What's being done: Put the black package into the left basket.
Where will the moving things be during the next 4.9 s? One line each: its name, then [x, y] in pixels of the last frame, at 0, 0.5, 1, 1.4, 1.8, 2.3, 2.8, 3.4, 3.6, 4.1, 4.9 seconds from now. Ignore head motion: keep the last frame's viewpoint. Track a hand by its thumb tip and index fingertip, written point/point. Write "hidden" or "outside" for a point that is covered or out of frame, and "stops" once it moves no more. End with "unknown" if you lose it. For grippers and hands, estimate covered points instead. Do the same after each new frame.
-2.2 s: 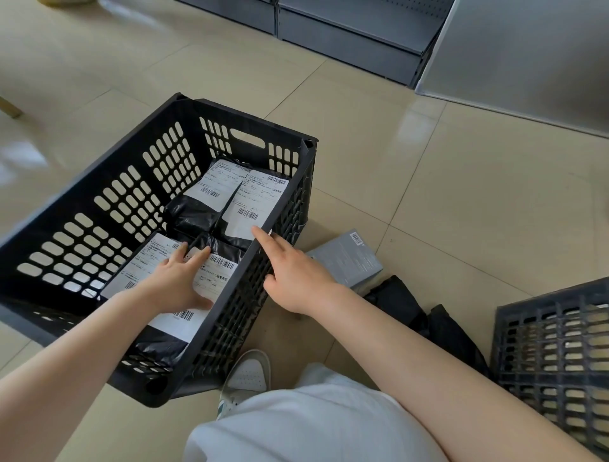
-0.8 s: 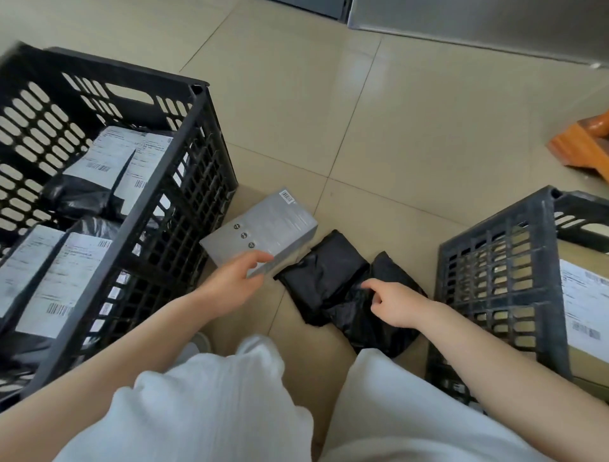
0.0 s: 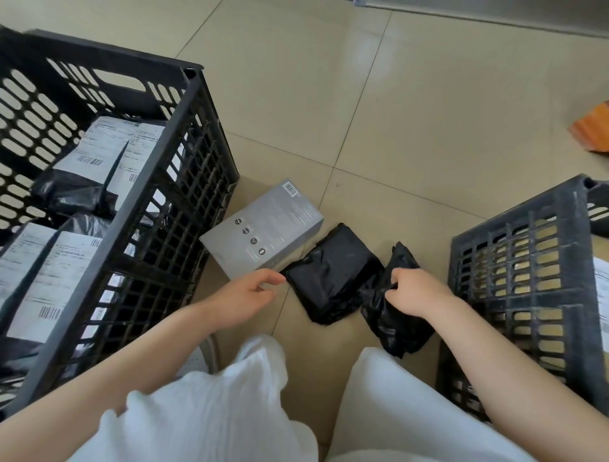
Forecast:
black plastic package with white label: [398, 305] [356, 245] [327, 245] [322, 254] [286, 232] [167, 134] [28, 135] [7, 212] outside outside outside
left hand: [275, 290]/[287, 278] [283, 276]/[292, 275] [299, 264]/[311, 276] [299, 268]/[305, 260] [263, 242]/[267, 225] [165, 160]/[187, 151] [23, 180]/[37, 159] outside outside [10, 259]/outside [38, 286]/[27, 234]
right hand: [388, 288]/[392, 288] [391, 226]/[380, 241] [367, 255]/[369, 259] [367, 277]/[364, 273] [382, 256]/[361, 240] [315, 190]/[296, 166] [183, 210]/[149, 166] [150, 246]/[96, 222] [152, 250]/[93, 221] [153, 255]/[98, 223] [153, 256]/[99, 220]

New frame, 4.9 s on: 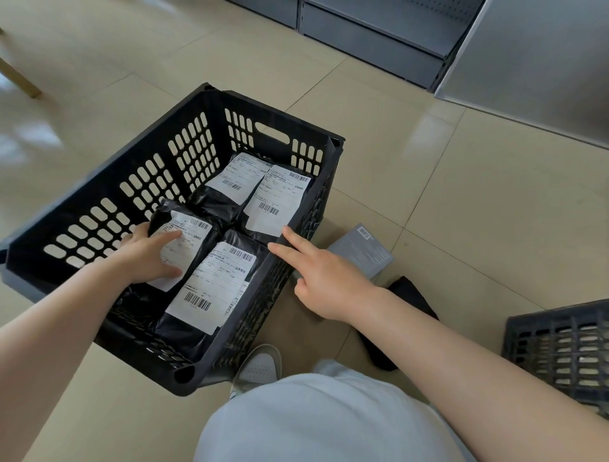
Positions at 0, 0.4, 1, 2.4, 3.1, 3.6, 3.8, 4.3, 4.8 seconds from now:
black plastic package with white label: [176, 251] [170, 251] [152, 245] stops
black plastic package with white label: [400, 310] [400, 310] [400, 310] [408, 320] [422, 316] [423, 292] [426, 288] [430, 282] [420, 239]
left hand: [182, 275]/[181, 232] [208, 243]/[193, 209] [341, 226]/[338, 185] [385, 345]/[380, 315] [380, 339]/[400, 302] [395, 289]/[399, 268] [391, 271]/[394, 253] [398, 240]/[404, 238] [377, 250]/[371, 234]
right hand: [302, 276]/[270, 240] [306, 270]/[275, 236] [442, 246]/[432, 209] [409, 353]/[407, 356] [426, 338]/[417, 321] [459, 309]/[453, 304] [468, 312]/[474, 302] [467, 287]/[493, 272] [469, 260]/[458, 260]

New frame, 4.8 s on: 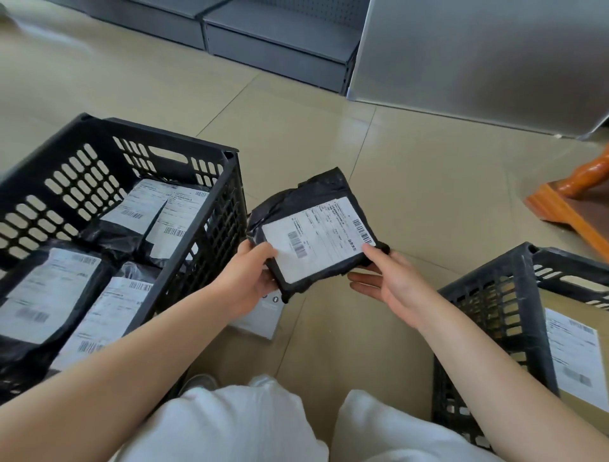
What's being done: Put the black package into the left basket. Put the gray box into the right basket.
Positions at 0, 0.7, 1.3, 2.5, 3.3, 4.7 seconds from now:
black plastic package with white label: [314, 235] [263, 224] [199, 187] [169, 214] [175, 217] [175, 217]
gray box: [259, 307] [259, 307] [259, 307] [259, 307] [259, 307] [265, 284]
left hand: [276, 254]/[273, 239] [235, 237]/[231, 213] [169, 210]/[179, 205] [147, 231]/[158, 233] [158, 220]/[136, 199] [237, 314]/[232, 294]
right hand: [361, 247]/[357, 248] [316, 203]/[311, 199] [254, 177]/[262, 176] [225, 245]/[190, 217] [243, 248]/[220, 212] [274, 330]/[280, 316]

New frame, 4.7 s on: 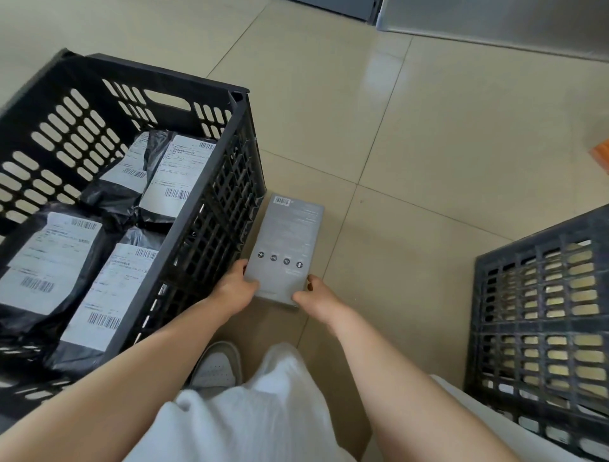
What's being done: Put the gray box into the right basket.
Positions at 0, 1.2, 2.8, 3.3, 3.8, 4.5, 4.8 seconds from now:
gray box: [285, 250] [363, 189] [520, 178] [489, 180] [461, 220] outside outside
left hand: [254, 282]/[249, 260] [291, 232]/[303, 185] [447, 166]/[443, 185] [389, 114]/[392, 145] [390, 158]/[370, 178] [574, 163]/[549, 194] outside/[605, 260]
right hand: [295, 300]/[301, 284] [366, 210]/[369, 226] [495, 167]/[477, 193] [439, 238]/[509, 150] [449, 272]/[471, 158] outside outside

